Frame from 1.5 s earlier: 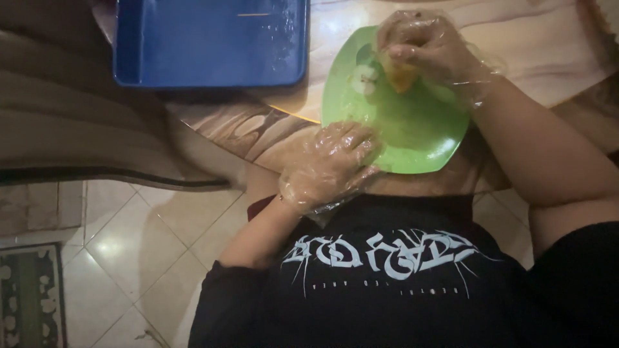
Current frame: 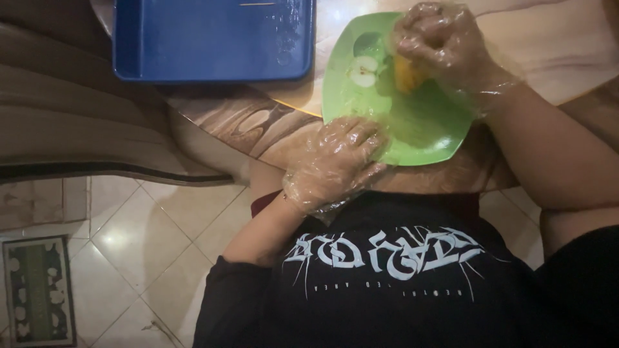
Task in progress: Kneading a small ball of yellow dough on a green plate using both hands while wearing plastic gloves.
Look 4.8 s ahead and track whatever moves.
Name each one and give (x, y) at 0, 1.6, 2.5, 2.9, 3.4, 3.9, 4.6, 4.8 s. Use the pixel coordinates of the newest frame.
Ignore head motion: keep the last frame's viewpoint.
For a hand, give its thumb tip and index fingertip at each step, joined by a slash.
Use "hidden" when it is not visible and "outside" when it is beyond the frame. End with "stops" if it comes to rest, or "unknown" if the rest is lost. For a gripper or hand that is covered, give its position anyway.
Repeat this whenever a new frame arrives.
small ball of yellow dough: (410, 71) (382, 79) (387, 70) (408, 66) (391, 70) (392, 71) (384, 89) (384, 91)
right hand: (396, 40)/(406, 57) (369, 88)/(364, 54) (367, 76)/(366, 59) (382, 62)/(383, 70) (367, 69)/(381, 65) (391, 43)/(400, 35) (360, 97)/(362, 72) (361, 91)/(369, 80)

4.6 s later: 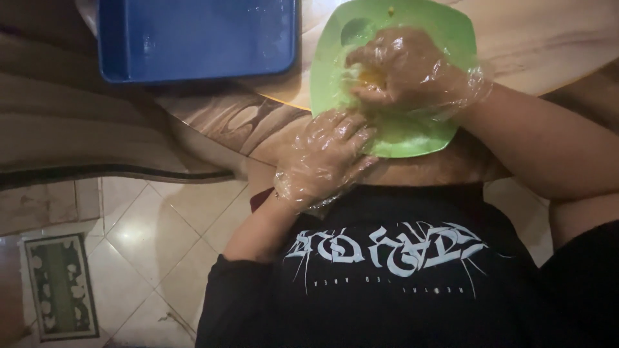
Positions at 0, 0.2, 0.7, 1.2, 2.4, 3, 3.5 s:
small ball of yellow dough: (373, 77) (374, 80) (376, 88) (379, 94) (374, 94) (367, 94) (369, 96)
right hand: (348, 87)/(349, 61) (350, 81)/(358, 68) (355, 79)/(358, 67) (354, 78)/(358, 66) (356, 73)/(358, 60) (374, 64)/(353, 53) (373, 78)/(345, 73)

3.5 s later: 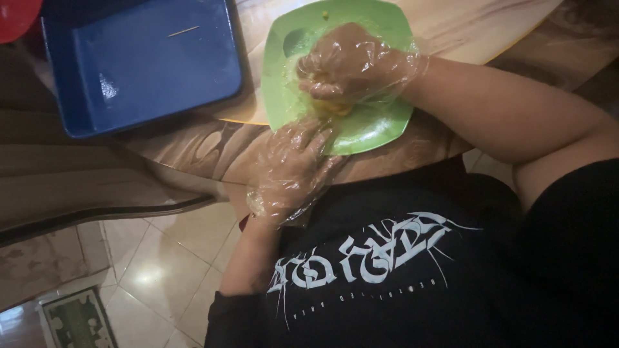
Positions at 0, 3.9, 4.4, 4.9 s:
left hand: (338, 154)/(331, 127) (246, 141)/(263, 123) (298, 132)/(294, 113) (298, 141)/(298, 109)
right hand: (331, 80)/(302, 82) (329, 106)/(307, 62) (327, 113)/(320, 84) (335, 112)/(305, 77)

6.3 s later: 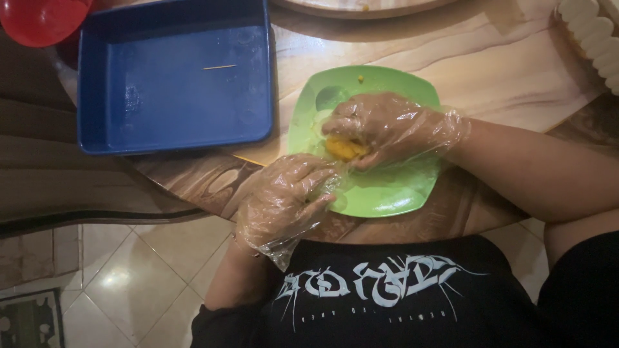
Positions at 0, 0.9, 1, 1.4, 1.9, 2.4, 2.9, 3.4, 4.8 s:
small ball of yellow dough: (344, 147) (345, 147) (342, 146) (341, 148) (347, 132) (372, 163) (360, 168) (361, 153) (339, 144)
left hand: (334, 200)/(334, 173) (332, 200)/(334, 173) (332, 200)/(333, 173) (333, 201)/(331, 173) (334, 200)/(335, 173) (332, 200)/(335, 174) (334, 198)/(333, 172) (335, 200)/(333, 184) (332, 188)/(338, 168)
right hand: (350, 165)/(332, 133) (350, 165)/(328, 133) (346, 166)/(317, 133) (339, 170)/(335, 145) (343, 154)/(318, 119) (366, 180)/(343, 150) (349, 180)/(331, 159) (350, 145)/(339, 129) (331, 166)/(312, 123)

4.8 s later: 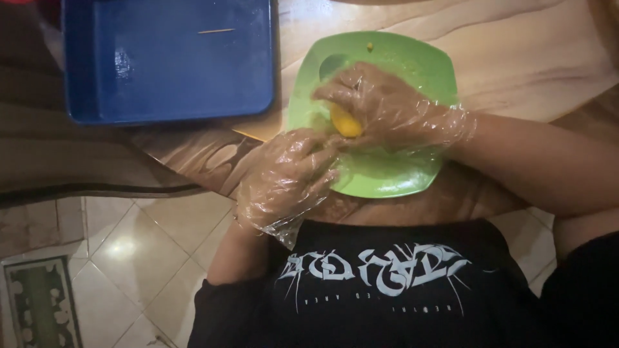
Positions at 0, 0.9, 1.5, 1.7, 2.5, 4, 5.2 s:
small ball of yellow dough: (345, 119) (344, 108) (351, 116) (358, 120) (341, 112) (361, 117) (364, 111)
left hand: (336, 166)/(343, 144) (335, 165)/(338, 149) (338, 168)/(339, 153) (339, 167)/(344, 151) (336, 179)/(340, 154) (334, 174)/(336, 156) (335, 171)/(337, 156)
right hand: (336, 142)/(317, 94) (332, 126)/(333, 90) (333, 132)/(335, 100) (342, 128)/(332, 95) (325, 125)/(308, 80) (352, 118)/(346, 112) (360, 115)/(343, 99)

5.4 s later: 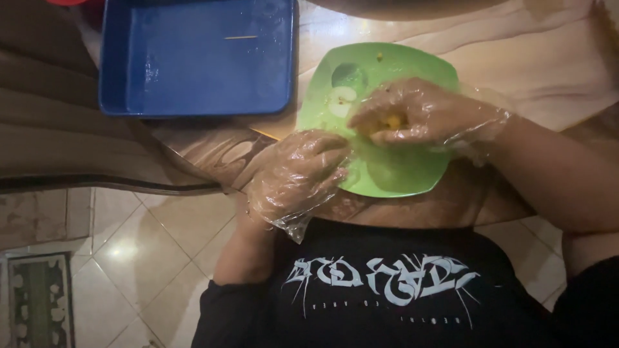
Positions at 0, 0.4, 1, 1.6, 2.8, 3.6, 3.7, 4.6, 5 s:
small ball of yellow dough: (389, 122) (364, 151) (370, 120) (375, 132) (383, 99) (394, 102) (380, 98) (371, 116) (379, 117)
right hand: (379, 139)/(351, 120) (347, 176)/(333, 146) (364, 117)/(351, 103) (371, 146)/(349, 125) (366, 100)/(361, 69) (365, 99)/(364, 82) (371, 98)/(367, 76) (353, 123)/(347, 95) (361, 110)/(368, 103)

